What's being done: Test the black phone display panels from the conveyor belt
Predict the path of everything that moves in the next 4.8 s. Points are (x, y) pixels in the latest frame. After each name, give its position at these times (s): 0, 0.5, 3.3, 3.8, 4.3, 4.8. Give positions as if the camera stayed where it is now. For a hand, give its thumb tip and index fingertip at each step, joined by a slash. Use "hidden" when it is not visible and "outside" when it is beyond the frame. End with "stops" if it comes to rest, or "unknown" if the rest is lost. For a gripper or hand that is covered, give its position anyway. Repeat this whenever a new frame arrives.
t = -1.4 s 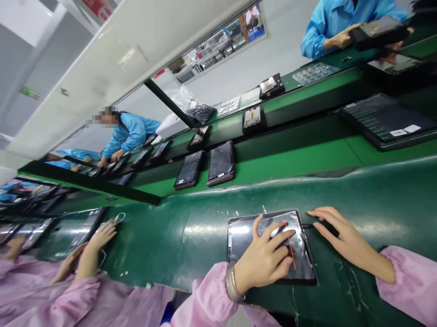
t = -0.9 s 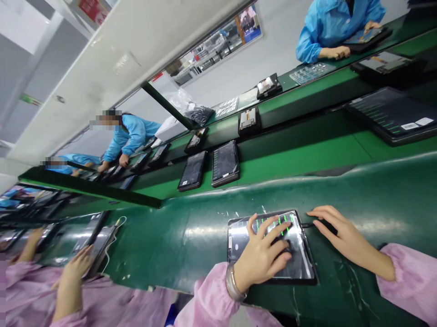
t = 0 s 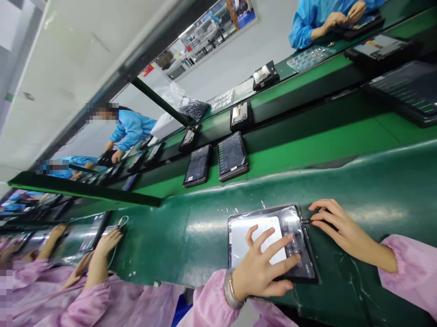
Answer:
black tablet display panel: (233, 156) (233, 156) (273, 141) (266, 131) (265, 146) (271, 254)
black cable with plug: (307, 222) (307, 220) hidden hidden (356, 205) (318, 222)
left hand: (295, 286)/(299, 259) (254, 252)/(258, 232) (279, 166)/(256, 150) (259, 137)/(254, 142) (249, 152)/(245, 153) (224, 238)/(219, 223)

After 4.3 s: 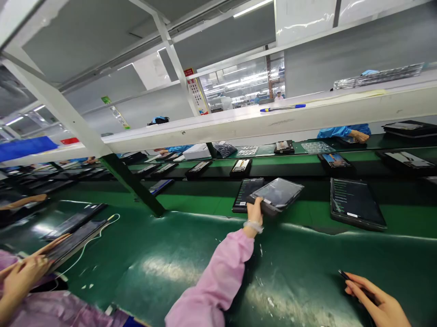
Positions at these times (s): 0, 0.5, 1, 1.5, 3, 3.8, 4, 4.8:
black tablet display panel: (277, 195) (256, 310) (257, 321) (257, 321) (256, 321) (262, 304) stops
black cable with plug: (344, 276) (308, 279) (309, 296) stops
left hand: (262, 196)/(258, 196) (215, 270)/(213, 254) (224, 300)/(214, 266) (226, 294)/(215, 263) (222, 282)/(214, 266) outside/(298, 265) outside/(297, 268) outside
right hand: (349, 285)/(343, 277) (310, 280)/(303, 280) (311, 294)/(305, 300) (311, 294)/(308, 302) (308, 300)/(303, 289) (311, 296)/(303, 299) (310, 295)/(303, 302) (311, 295)/(302, 298)

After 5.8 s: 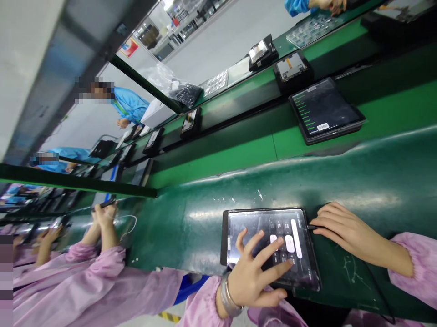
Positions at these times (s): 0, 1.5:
left hand: (287, 292)/(292, 264) (273, 310)/(282, 276)

